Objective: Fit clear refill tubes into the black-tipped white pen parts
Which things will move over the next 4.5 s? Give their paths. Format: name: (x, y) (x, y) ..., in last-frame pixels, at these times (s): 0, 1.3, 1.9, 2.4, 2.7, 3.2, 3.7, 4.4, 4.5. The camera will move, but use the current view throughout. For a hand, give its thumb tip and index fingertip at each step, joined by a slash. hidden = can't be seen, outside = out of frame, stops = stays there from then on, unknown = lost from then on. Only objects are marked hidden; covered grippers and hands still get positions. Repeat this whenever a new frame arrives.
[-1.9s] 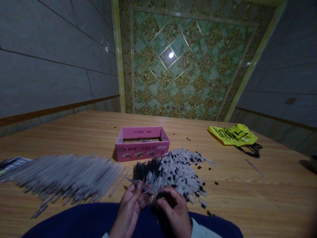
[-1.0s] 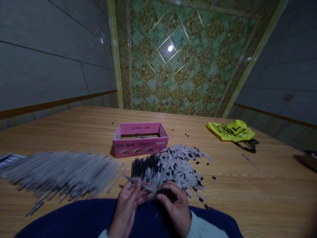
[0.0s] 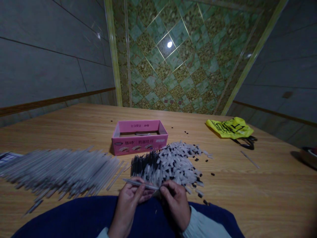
translucent pen barrel: (141, 184) (144, 186) (141, 186) (144, 200) (145, 190) (144, 184) (144, 183) (147, 187) (147, 187)
left hand: (147, 184)/(143, 183) (149, 185)/(144, 183) (145, 183)/(145, 176) (152, 189)/(152, 184) (152, 190)/(151, 184) (142, 184)/(143, 180) (145, 184)/(143, 180) (150, 187)/(150, 184) (150, 187)/(150, 185)
right hand: (161, 187)/(161, 196) (162, 191)/(164, 201) (185, 178)/(177, 175) (180, 175)/(177, 169) (174, 175)/(173, 173) (168, 184)/(169, 182) (166, 186)/(167, 183) (164, 189)/(166, 187) (164, 190)/(167, 188)

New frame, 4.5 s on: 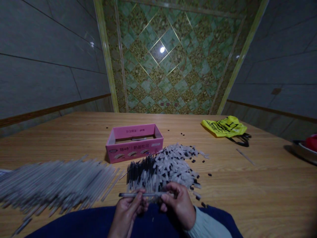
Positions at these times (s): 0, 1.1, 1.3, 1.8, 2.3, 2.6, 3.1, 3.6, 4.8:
translucent pen barrel: (143, 194) (158, 174) (158, 173) (142, 134) hidden hidden hidden hidden hidden
translucent pen barrel: (114, 186) (114, 186) (116, 185) (123, 181) (132, 188) (132, 186) (132, 186) (132, 187) (130, 185)
left hand: (145, 194)/(146, 191) (116, 189)/(113, 180) (111, 194)/(113, 188) (130, 189)/(132, 187) (142, 189)/(141, 187) (143, 191)/(141, 189) (143, 191)/(141, 188) (144, 190)/(141, 188) (142, 189)/(140, 186)
right hand: (160, 196)/(163, 193) (174, 177)/(173, 177) (174, 174)/(173, 173) (152, 131)/(154, 132) (170, 168)/(169, 167) (167, 185)/(164, 184) (164, 193)/(163, 190) (165, 191)/(164, 191) (156, 187)/(153, 187)

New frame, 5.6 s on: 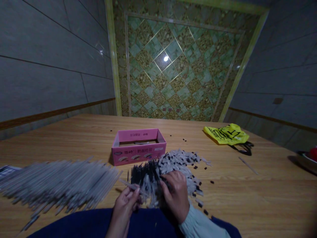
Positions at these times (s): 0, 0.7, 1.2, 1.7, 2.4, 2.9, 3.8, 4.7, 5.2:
translucent pen barrel: (130, 185) (124, 189) (131, 191) (127, 190) (131, 192) (136, 193) (137, 194) (137, 198) (137, 197)
thin black pen refill: (159, 176) (148, 188) (152, 191) hidden hidden hidden hidden hidden hidden
left hand: (141, 189)/(139, 188) (129, 190)/(129, 185) (139, 191)/(137, 191) (127, 190)/(129, 187) (136, 192)/(134, 191) (144, 193)/(143, 193) (146, 193)/(143, 194) (148, 197)/(146, 198) (148, 197)/(146, 199)
right hand: (163, 181)/(160, 179) (167, 186)/(162, 193) (169, 186)/(160, 193) (181, 202)/(175, 202) (175, 194)/(172, 194) (164, 186)/(167, 190) (157, 197)/(157, 195) (156, 196)/(158, 197) (157, 192)/(156, 203)

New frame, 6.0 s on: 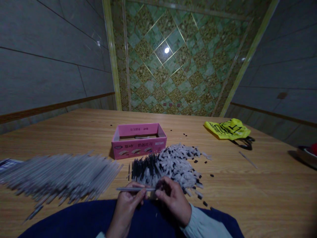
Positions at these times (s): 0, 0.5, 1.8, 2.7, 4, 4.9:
right hand: (156, 189)/(158, 194) (156, 188)/(157, 193) (158, 190)/(158, 190) (158, 192)/(157, 191) (156, 190)/(158, 195) (156, 188)/(160, 205)

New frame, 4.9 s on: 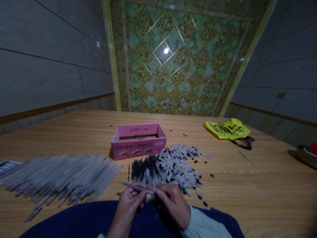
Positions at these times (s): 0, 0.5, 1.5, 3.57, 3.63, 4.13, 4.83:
translucent pen barrel: (138, 188) (140, 181) (142, 184) (156, 189) (155, 189) (155, 191) (164, 162)
left hand: (148, 190)/(145, 187) (142, 185)/(146, 180) (143, 185)/(147, 182) (150, 193)/(153, 194) (150, 193)/(152, 194) (148, 197)/(151, 192) (120, 187)/(115, 179)
right hand: (157, 189)/(160, 205) (174, 181)/(166, 179) (170, 180)/(167, 180) (167, 181)/(168, 178) (167, 182)/(168, 179) (166, 185)/(167, 184) (175, 163)/(176, 162)

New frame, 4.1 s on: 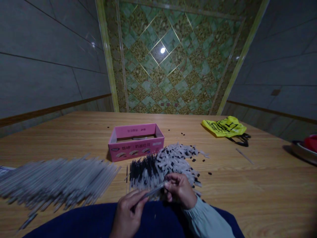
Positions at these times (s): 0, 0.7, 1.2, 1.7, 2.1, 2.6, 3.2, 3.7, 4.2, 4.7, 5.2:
translucent pen barrel: (153, 192) (162, 162) (142, 136) hidden hidden hidden hidden hidden hidden hidden hidden
translucent pen barrel: hidden hidden hidden (117, 171) (120, 172) (121, 171) (131, 162) (131, 164) (132, 167) (130, 168) (129, 167)
left hand: (146, 198)/(149, 193) (118, 189)/(113, 181) (114, 191)/(114, 183) (114, 185)/(116, 177) (120, 183)/(122, 176) (125, 181)/(124, 176) (138, 169)/(137, 165) (138, 171)/(137, 168) (138, 174)/(137, 172) (136, 173)/(135, 170) (136, 172)/(138, 169)
right hand: (164, 185)/(165, 184) (173, 163)/(174, 161) (152, 127)/(153, 127) (165, 149)/(163, 147) (163, 177)/(161, 177) (166, 192)/(164, 192) (166, 179)/(164, 181) (164, 187)/(156, 181) (162, 183)/(157, 184) (166, 183)/(156, 177) (180, 173)/(179, 168)

